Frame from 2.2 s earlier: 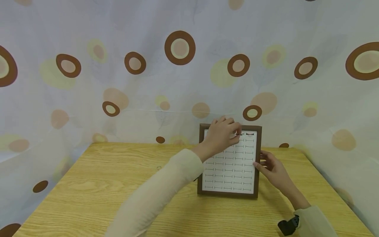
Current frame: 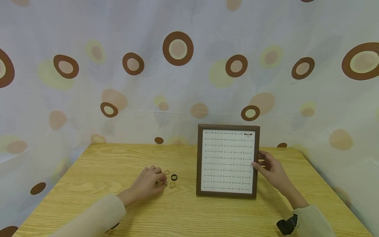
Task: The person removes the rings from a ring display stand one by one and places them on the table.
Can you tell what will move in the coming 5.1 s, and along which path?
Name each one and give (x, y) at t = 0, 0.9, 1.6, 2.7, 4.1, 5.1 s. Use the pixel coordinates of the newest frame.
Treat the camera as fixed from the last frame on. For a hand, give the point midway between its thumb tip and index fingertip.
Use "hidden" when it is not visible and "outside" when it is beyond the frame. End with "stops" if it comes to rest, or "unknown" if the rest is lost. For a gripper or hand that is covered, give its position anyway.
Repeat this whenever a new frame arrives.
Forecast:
left hand: (171, 183) (170, 185) (180, 173) (223, 152) (250, 135) (250, 133)

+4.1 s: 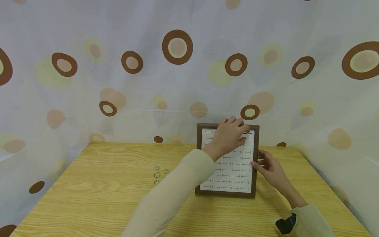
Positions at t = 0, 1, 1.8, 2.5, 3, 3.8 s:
dark reddish ring: (247, 133) (247, 133) (248, 133) (248, 134) (229, 140) (191, 151)
left hand: (249, 134) (249, 132) (250, 132) (250, 133) (231, 139) (194, 151)

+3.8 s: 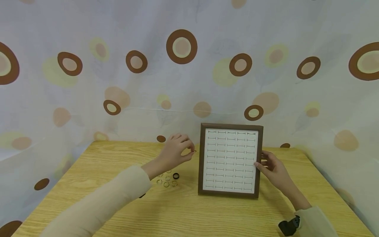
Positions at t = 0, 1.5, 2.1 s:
dark reddish ring: (194, 151) (177, 168) (177, 169)
left hand: (198, 151) (183, 168) (182, 168)

